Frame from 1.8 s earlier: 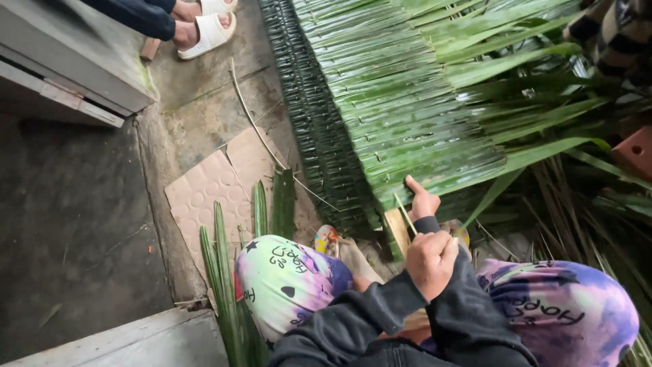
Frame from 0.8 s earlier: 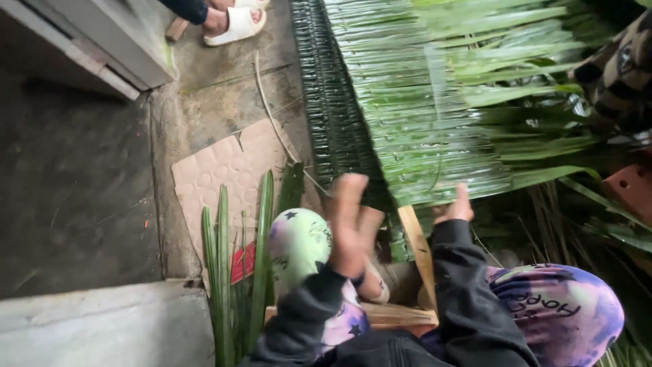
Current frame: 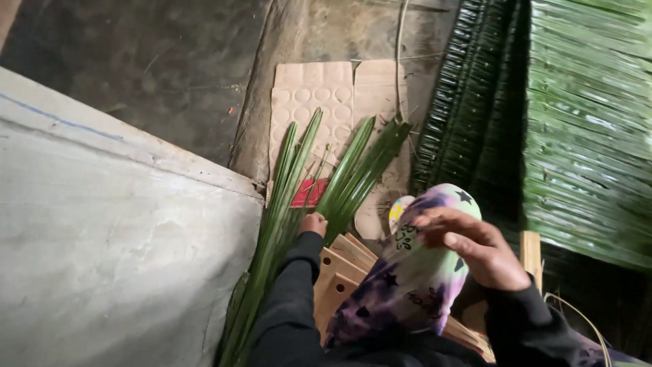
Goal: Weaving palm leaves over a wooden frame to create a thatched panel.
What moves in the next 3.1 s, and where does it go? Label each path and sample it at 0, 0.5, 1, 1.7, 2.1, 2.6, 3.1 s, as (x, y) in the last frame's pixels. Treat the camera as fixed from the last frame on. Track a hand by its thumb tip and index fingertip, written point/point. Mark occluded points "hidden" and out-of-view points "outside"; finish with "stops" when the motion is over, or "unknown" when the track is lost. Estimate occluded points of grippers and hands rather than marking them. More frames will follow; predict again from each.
long green palm leaves: (324, 209) (324, 209) (333, 197) (338, 193) (339, 189) (336, 185) (329, 192)
left hand: (326, 220)/(323, 219) (341, 224)/(332, 211) (348, 220)/(338, 199) (347, 206)/(345, 201) (360, 208)/(346, 188) (359, 203)/(342, 183) (329, 201)/(323, 195)
right hand: (451, 237)/(432, 217) (475, 230)/(451, 209) stops

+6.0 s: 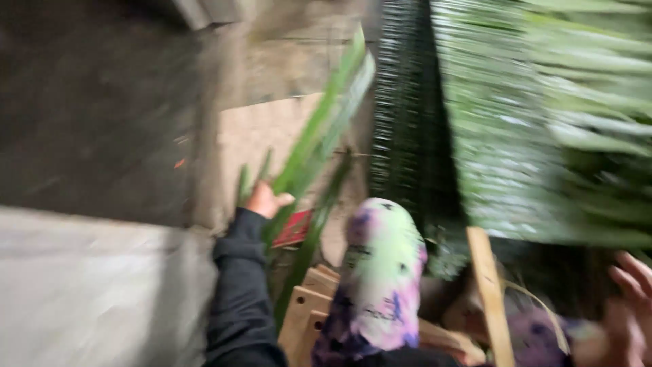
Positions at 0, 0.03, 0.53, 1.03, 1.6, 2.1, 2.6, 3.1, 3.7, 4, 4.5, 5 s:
long green palm leaves: (293, 175) (298, 170) (529, 213) (429, 208) (456, 220) (456, 216) (449, 219) (454, 220) (458, 223) stops
left hand: (287, 200)/(281, 179) (290, 195)/(285, 174) (470, 207)/(495, 195) (438, 209)/(456, 213) (439, 216)/(456, 215) (437, 216)/(449, 211) (432, 221)/(445, 213) (436, 220)/(450, 213) (439, 222)/(452, 214) (441, 221)/(452, 215) (441, 221)/(453, 213) (437, 224)/(450, 218)
right hand: (617, 302)/(633, 266) (626, 307)/(648, 273) (502, 286)/(511, 269) (549, 337)/(547, 327) outside unknown

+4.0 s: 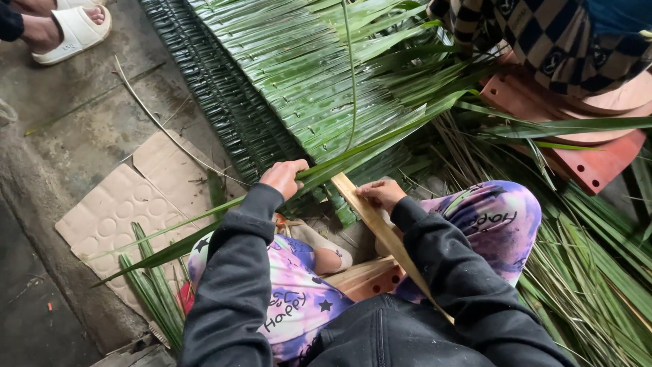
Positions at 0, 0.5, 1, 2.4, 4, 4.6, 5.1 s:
long green palm leaves: (316, 174) (316, 174) (319, 175) (341, 177) (346, 176) (331, 170) (324, 168)
left hand: (301, 185)/(307, 172) (301, 185)/(307, 170) (303, 188)/(309, 175) (340, 181)/(331, 181) (335, 182)/(330, 172) (317, 178)/(315, 170) (314, 175)/(308, 166)
right hand: (358, 191)/(362, 191) (384, 185)/(388, 187) (460, 197)/(470, 179) (366, 175)/(369, 173) (363, 172)/(365, 171) (569, 139)/(527, 122) (480, 146)/(483, 149)

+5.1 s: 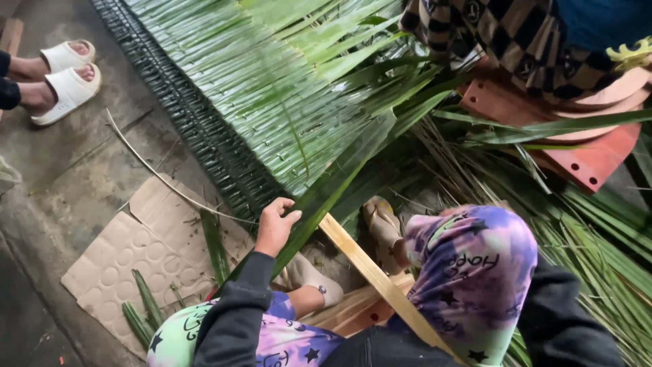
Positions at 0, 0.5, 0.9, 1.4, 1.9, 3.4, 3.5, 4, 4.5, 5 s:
long green palm leaves: (311, 207) (318, 212) (311, 210) (318, 210) (319, 210) (320, 217) (322, 216) (323, 215) (320, 214) (337, 202)
left hand: (300, 215)/(294, 206) (309, 216)/(304, 206) (296, 212)/(291, 201) (307, 217)/(301, 206) (307, 216)/(301, 205) (308, 223)/(303, 212) (308, 224)/(304, 213) (308, 223)/(305, 210) (307, 222)/(287, 214) (318, 208)/(302, 221)
right hand: (469, 176)/(473, 179) (404, 191)/(400, 175) (331, 209)/(343, 208) (333, 210)/(341, 207) (325, 214)/(334, 212) (340, 197)/(357, 201) stops

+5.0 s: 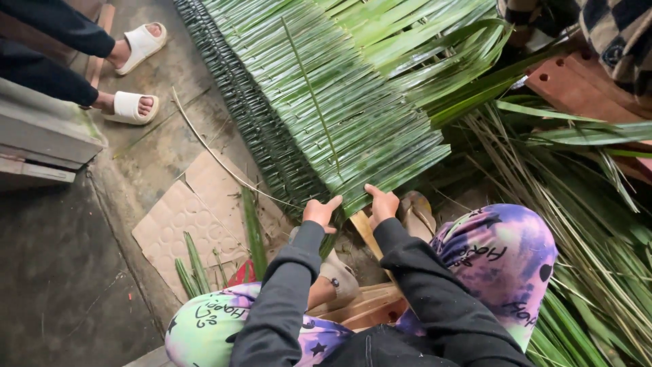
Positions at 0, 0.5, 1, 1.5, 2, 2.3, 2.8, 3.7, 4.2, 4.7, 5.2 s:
long green palm leaves: (362, 192) (369, 191) (368, 186) (382, 180) (380, 181) (378, 181) (383, 177) (385, 189) (380, 182) (375, 175) (375, 175)
left hand: (340, 197)/(324, 208) (347, 193)/(338, 195) (345, 188)/(339, 187) (346, 192)/(341, 190) (344, 195)/(339, 192) (342, 194)/(338, 192) (343, 191)/(340, 191) (332, 191)/(341, 199) (323, 190)/(334, 199) (331, 188)/(336, 193) (336, 183)/(332, 186)
right hand: (369, 185)/(383, 189) (366, 186)/(382, 191) (355, 179)/(360, 197) (390, 162)/(399, 164) (384, 151)/(402, 162) (384, 155)/(398, 160) (387, 154)/(408, 164) (400, 163)/(418, 182) (386, 156)/(404, 172) (370, 147)/(397, 162) (372, 143)/(407, 160)

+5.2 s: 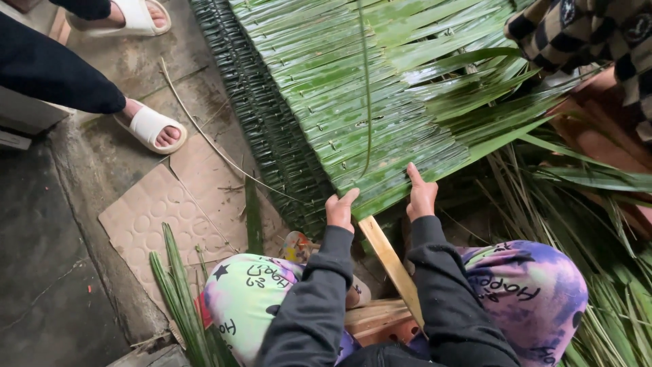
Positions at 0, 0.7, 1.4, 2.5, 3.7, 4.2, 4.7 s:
thin green stitching strip: (367, 87) (367, 87) (367, 87) (348, 140) (350, 175) (356, 182) (357, 183)
left hand: (357, 187)/(350, 189) (360, 187)/(352, 185) (359, 183)/(350, 182) (321, 110)/(322, 113) (349, 172)/(345, 174) (352, 173)/(351, 175) (355, 174)/(352, 176)
right hand: (405, 152)/(430, 174) (407, 154)/(430, 177) (369, 172)/(387, 183) (365, 168)/(378, 177) stops

